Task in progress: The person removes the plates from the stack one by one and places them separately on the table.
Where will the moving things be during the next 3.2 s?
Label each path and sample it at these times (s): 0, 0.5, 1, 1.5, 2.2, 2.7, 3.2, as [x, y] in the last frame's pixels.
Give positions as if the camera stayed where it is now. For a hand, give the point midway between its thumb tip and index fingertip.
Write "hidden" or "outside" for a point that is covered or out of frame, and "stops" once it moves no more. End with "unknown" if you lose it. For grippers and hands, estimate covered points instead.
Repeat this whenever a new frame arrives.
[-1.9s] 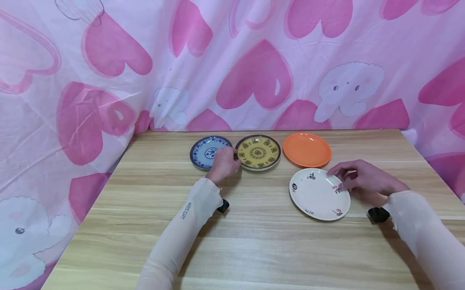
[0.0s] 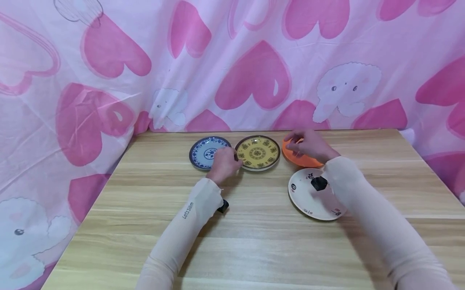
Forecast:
yellow patterned plate with dark rim: [257, 152] [257, 152] [258, 153] [259, 152] [262, 153] [264, 154] [265, 166]
right hand: [287, 144] [277, 152] [275, 154] [275, 154] [278, 154] [284, 154] [285, 162]

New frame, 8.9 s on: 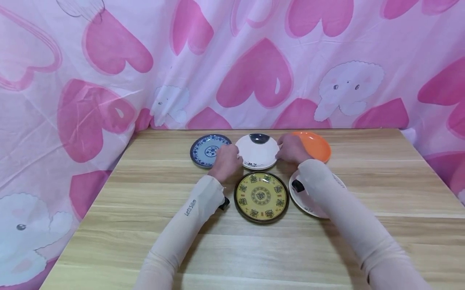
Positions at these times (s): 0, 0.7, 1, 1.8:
white plate with black patch: [257, 151] [255, 151] [254, 150] [240, 153]
left hand: [238, 161] [239, 153] [237, 151] [219, 156]

